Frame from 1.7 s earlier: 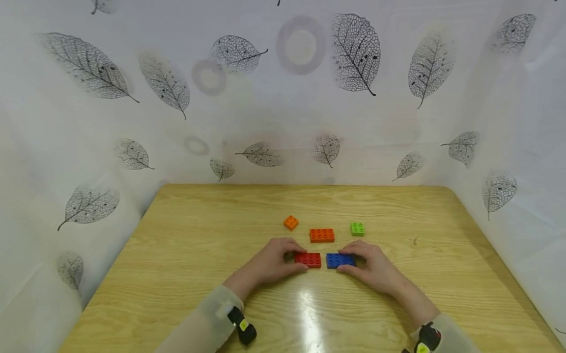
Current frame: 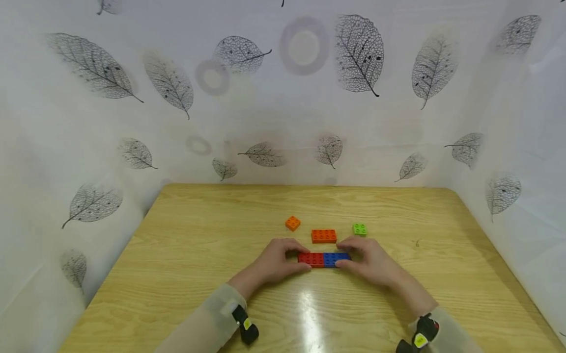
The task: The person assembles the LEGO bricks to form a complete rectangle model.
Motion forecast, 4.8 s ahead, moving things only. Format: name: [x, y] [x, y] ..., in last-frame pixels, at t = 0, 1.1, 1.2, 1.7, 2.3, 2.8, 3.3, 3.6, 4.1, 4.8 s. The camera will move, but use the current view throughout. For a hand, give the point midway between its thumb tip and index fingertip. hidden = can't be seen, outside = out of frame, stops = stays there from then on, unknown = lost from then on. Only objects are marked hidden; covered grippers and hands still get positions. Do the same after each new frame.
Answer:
orange long LEGO brick: [324, 236] [323, 235] [324, 235] [324, 236] [327, 239] [327, 247] [325, 254] stops
left hand: [312, 261] [311, 261] [310, 260] [311, 261] [311, 261] [311, 261] [311, 260] [311, 260] [311, 261] [321, 254]
right hand: [336, 256] [324, 236] [323, 235] [322, 236] [326, 240] [325, 250] [323, 256] [323, 256] [323, 258] [329, 254]

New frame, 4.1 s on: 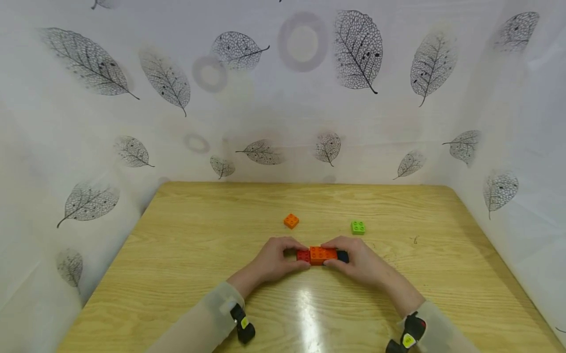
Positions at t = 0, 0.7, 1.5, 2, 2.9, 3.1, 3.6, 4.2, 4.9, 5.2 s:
left hand: [310, 259] [320, 252] stops
right hand: [322, 256] [327, 252] [328, 257] [327, 256] [332, 250] [338, 242] [354, 226] [356, 227] [353, 233] [350, 236]

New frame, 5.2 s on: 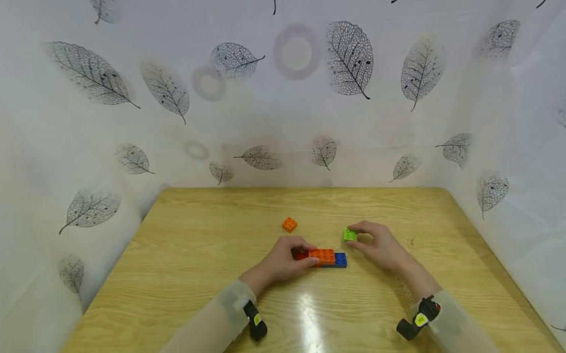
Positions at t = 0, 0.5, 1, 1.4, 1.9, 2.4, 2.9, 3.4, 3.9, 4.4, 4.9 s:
green square LEGO brick: [349, 235] [347, 240] [342, 252] stops
left hand: [319, 256] [319, 256] [318, 256] [318, 256] [318, 256] [317, 256] [318, 255] [318, 256] [313, 244] [300, 223] [294, 221]
right hand: [346, 238] [344, 243] [339, 255] stops

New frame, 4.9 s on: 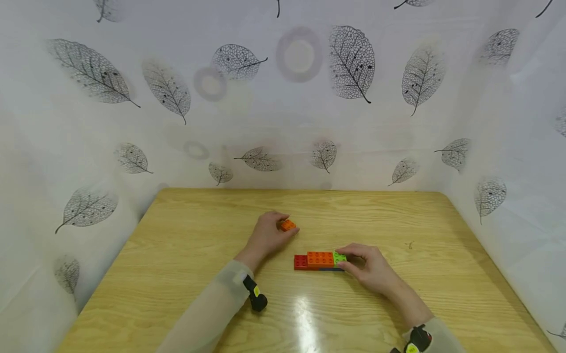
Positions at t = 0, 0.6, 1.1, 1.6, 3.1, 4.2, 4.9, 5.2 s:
orange square LEGO brick: [288, 226] [286, 224] [291, 228] [298, 244] [301, 257] [302, 257] [302, 249] [302, 248]
left hand: [294, 224] [291, 226] [296, 230] [303, 246] [308, 259] [308, 259] [307, 247] [307, 246]

